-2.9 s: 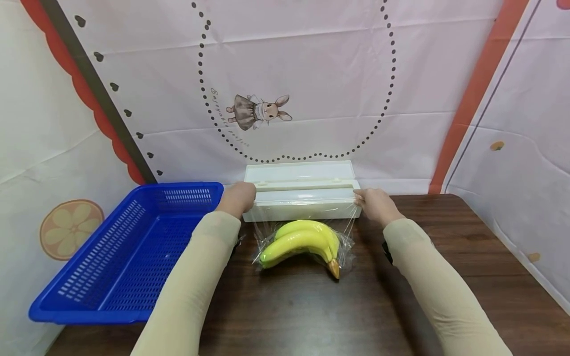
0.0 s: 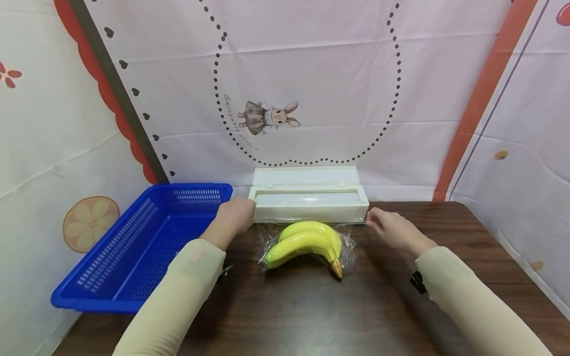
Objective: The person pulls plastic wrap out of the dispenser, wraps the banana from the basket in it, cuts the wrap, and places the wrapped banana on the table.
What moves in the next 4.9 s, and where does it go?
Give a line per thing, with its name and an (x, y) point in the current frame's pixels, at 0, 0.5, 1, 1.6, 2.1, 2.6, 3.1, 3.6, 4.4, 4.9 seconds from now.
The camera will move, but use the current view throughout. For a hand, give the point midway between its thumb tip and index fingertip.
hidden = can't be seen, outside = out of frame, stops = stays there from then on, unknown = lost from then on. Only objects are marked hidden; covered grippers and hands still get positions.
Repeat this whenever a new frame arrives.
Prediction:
left hand: (246, 216) (245, 226) (248, 238) (251, 243) (250, 246) (255, 233) (281, 227) (295, 240) stops
right hand: (365, 225) (364, 235) (361, 241) (358, 246) (360, 241) (358, 231) (347, 230) (329, 238) (323, 242) (322, 245)

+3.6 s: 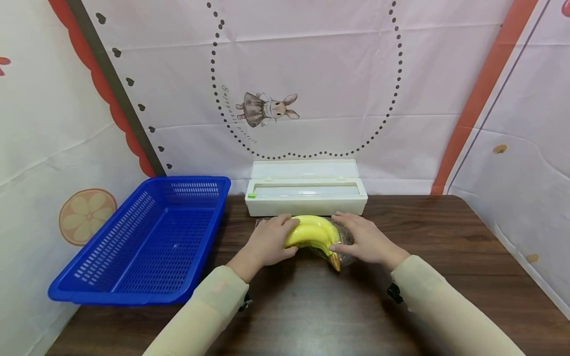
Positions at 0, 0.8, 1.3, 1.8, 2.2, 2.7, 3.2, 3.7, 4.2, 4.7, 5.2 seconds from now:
bunch of yellow bananas: (305, 233) (304, 233) (305, 236) (305, 240) (302, 245) (299, 246) (299, 239) stops
sheet of clear plastic wrap: (305, 235) (305, 235) (306, 238) (305, 242) (304, 246) (301, 247) (302, 238) stops
left hand: (294, 234) (295, 234) (295, 233) (301, 236) (312, 247) (314, 252) (313, 242) stops
right hand: (328, 232) (322, 236) (321, 239) (321, 240) (321, 239) (320, 234) (336, 220) (339, 234) (340, 241) (340, 239) (336, 230)

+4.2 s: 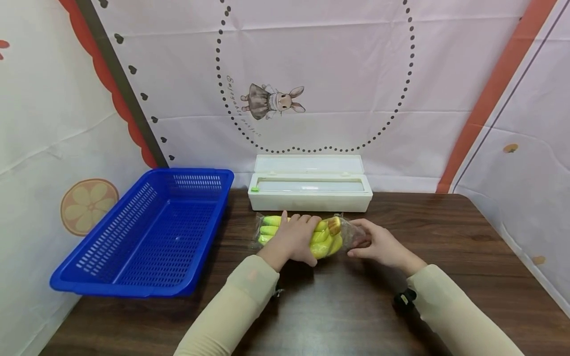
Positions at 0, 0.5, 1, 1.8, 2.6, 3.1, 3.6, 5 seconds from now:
right hand: (344, 239) (345, 237) (340, 227) (341, 233) (338, 224) (337, 220) (339, 225) (331, 228)

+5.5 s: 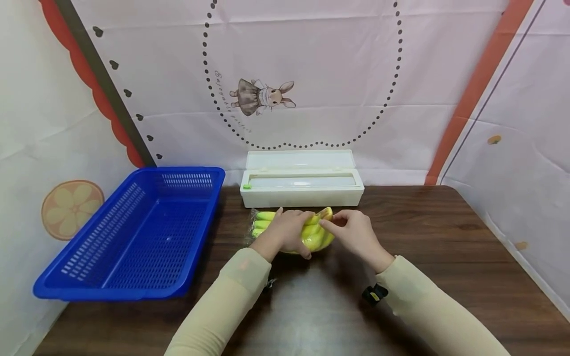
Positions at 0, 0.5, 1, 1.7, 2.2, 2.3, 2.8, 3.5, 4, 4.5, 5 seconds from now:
left hand: (310, 234) (307, 228) (287, 229) (267, 237) (272, 254) (276, 256) (286, 256) (292, 260) (292, 260) (294, 264) (302, 269)
right hand: (322, 222) (322, 219) (323, 210) (314, 199) (308, 195) (307, 194) (308, 200) (316, 235) (311, 260) (309, 256) (310, 252)

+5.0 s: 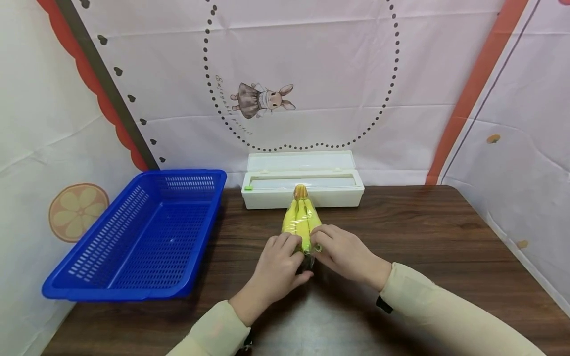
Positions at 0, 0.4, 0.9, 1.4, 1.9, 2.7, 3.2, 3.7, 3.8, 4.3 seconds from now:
left hand: (302, 269) (298, 258) (299, 255) (296, 256) (296, 261) (302, 263) (306, 270) (306, 281) (306, 277) unknown
right hand: (310, 252) (310, 256) (308, 257) (306, 256) (306, 260) (306, 268) (309, 273) stops

